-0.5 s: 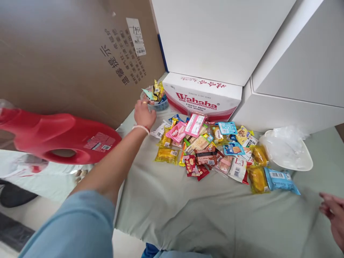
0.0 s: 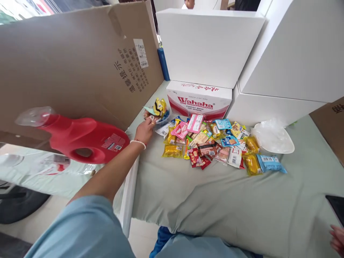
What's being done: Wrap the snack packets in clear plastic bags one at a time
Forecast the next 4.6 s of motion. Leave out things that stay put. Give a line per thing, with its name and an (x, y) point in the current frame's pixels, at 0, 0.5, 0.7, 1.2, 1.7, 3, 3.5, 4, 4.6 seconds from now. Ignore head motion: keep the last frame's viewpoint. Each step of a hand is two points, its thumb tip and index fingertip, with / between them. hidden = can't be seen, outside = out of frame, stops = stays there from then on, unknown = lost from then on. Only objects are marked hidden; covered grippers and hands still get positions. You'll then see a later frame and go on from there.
clear round plastic tub: (160, 115) (200, 127) (218, 125) (221, 136) (213, 137) (327, 135) (318, 122) stops
clear plastic bag: hidden hidden hidden hidden hidden hidden (272, 128) (281, 122) (218, 199)
mint green snack packet: (150, 111) hidden hidden hidden hidden (218, 128) stops
bunch of blue snack packets: (163, 118) (202, 120) (212, 125) (202, 119) stops
left hand: (155, 124)/(156, 127) (188, 132)/(183, 131) (202, 127)/(198, 131) (200, 129)/(201, 133) (194, 136)/(194, 137) (203, 174)/(213, 165) (177, 202)/(181, 186) (177, 201)/(179, 191) (215, 199)/(214, 202)

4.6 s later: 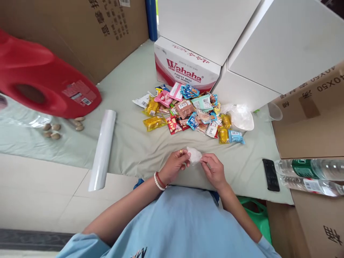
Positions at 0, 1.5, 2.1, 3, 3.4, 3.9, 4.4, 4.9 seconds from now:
clear plastic bag: (194, 155) (194, 159) (189, 157) (188, 157) (190, 160) (194, 162) (198, 162) (191, 163)
left hand: (192, 151)/(191, 157) (189, 160)/(186, 158) (187, 157)/(180, 159) (177, 157)/(172, 163) (183, 154)/(176, 159) (191, 161)/(185, 163) (190, 165)/(185, 155) (192, 164)/(186, 163)
right hand: (202, 162)/(198, 162) (201, 157)/(202, 157) (200, 159)/(201, 159) (208, 159)/(207, 159) (198, 162)/(197, 161) (203, 156)/(203, 158) (208, 155)/(208, 156) (193, 167)/(194, 156)

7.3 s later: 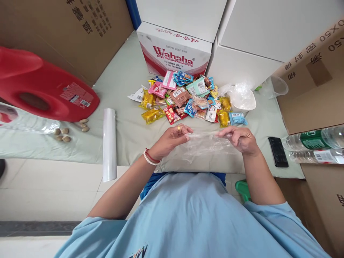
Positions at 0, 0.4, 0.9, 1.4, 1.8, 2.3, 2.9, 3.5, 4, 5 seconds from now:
clear plastic bag: (204, 145) (195, 140) (185, 145) (188, 146) (194, 146) (192, 146) stops
blue snack packet: (211, 100) (211, 100) (211, 100) (211, 100) (211, 100) (211, 100) (211, 100) (211, 100) (206, 100) (190, 143)
clear packet of brown snack: (201, 102) (201, 102) (201, 102) (201, 102) (201, 102) (201, 102) (201, 103) (218, 102) (199, 106) (199, 106)
left hand: (193, 138)/(187, 139) (191, 137)/(178, 136) (163, 141)/(158, 128) (164, 133)/(165, 131) (176, 153)/(171, 140) (177, 146)/(176, 135) (178, 147)/(176, 134) (177, 147)/(175, 134) (179, 149)/(175, 134) (177, 146)/(176, 133)
right hand: (230, 138)/(234, 142) (218, 134)/(213, 131) (213, 134)/(215, 133) (207, 139)/(209, 130) (212, 128)/(208, 124) (198, 172)/(192, 163) (206, 109)/(202, 100) (224, 103)/(224, 101) (207, 103)/(205, 102) (185, 153)/(182, 147)

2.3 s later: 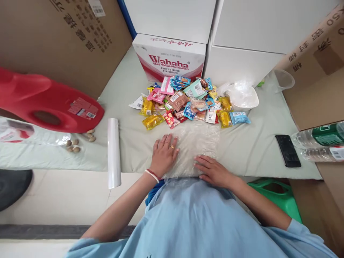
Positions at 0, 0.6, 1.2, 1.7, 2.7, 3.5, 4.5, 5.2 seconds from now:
blue snack packet: (210, 102) (210, 102) (210, 102) (205, 102) (191, 146) stops
blue snack packet: (189, 111) (189, 111) (189, 111) (189, 111) (189, 111) (190, 106) (192, 146) (192, 147)
clear packet of brown snack: (200, 105) (199, 105) (218, 103) (201, 109) stops
right hand: (201, 176)/(194, 166) (205, 111)/(200, 102) (224, 103)/(223, 101) (206, 105)/(204, 103) (186, 157)/(184, 151) (191, 116)/(191, 108) (197, 149)/(199, 141) (202, 117)/(201, 113)

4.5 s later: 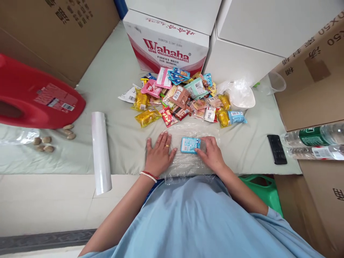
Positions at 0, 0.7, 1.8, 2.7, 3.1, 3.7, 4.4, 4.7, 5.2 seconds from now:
clear plastic bag: (191, 152) (191, 152) (191, 152) (190, 151) (189, 150) (191, 141) (194, 142) (188, 147) (186, 149)
blue snack packet: (207, 80) (207, 80) (213, 82) (190, 144) (190, 144) (190, 144) (193, 143) (189, 148) (185, 149)
left hand: (175, 148)/(172, 134) (174, 150)/(170, 135) (174, 150)/(170, 135) (164, 156)/(170, 144) (164, 175)/(171, 174) (166, 132)/(162, 130) (186, 143)/(189, 139) (182, 146)/(185, 143) (175, 142)/(171, 140)
right hand: (196, 148)/(197, 139) (201, 115)/(200, 111) (215, 83)/(216, 84) (215, 159)/(207, 160) (213, 175)/(208, 175) (215, 139)/(214, 138) (195, 127)/(194, 127) (193, 149)/(187, 149) (191, 158)/(184, 156)

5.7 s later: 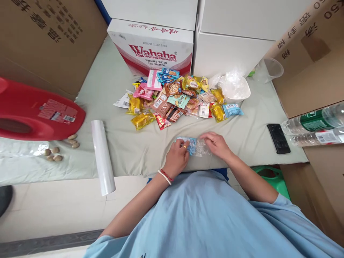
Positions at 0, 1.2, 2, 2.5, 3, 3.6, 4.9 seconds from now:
clear plastic bag: (196, 147) (187, 145) (265, 103) (249, 80) (247, 78) (238, 73) hidden
blue snack packet: (188, 145) (187, 145) (265, 103) (249, 80) (246, 78) (238, 73) hidden
blue snack packet: (188, 145) (187, 145) (265, 103) (249, 80) (246, 78) (238, 73) hidden
blue snack packet: (188, 145) (187, 145) (265, 103) (249, 80) (246, 78) (238, 73) hidden
crumpled clear plastic bag: hidden (232, 82) (232, 82) (232, 82) (229, 82) (193, 127) (158, 161)
left hand: (186, 150)/(191, 144) (187, 150)/(188, 147) (158, 157)/(160, 153) unknown
right hand: (201, 142)/(196, 140) (190, 140)/(189, 144) (266, 105)/(269, 108) (252, 78)/(252, 79) (230, 71)/(229, 70) (194, 121)/(201, 128) (236, 90)/(236, 90)

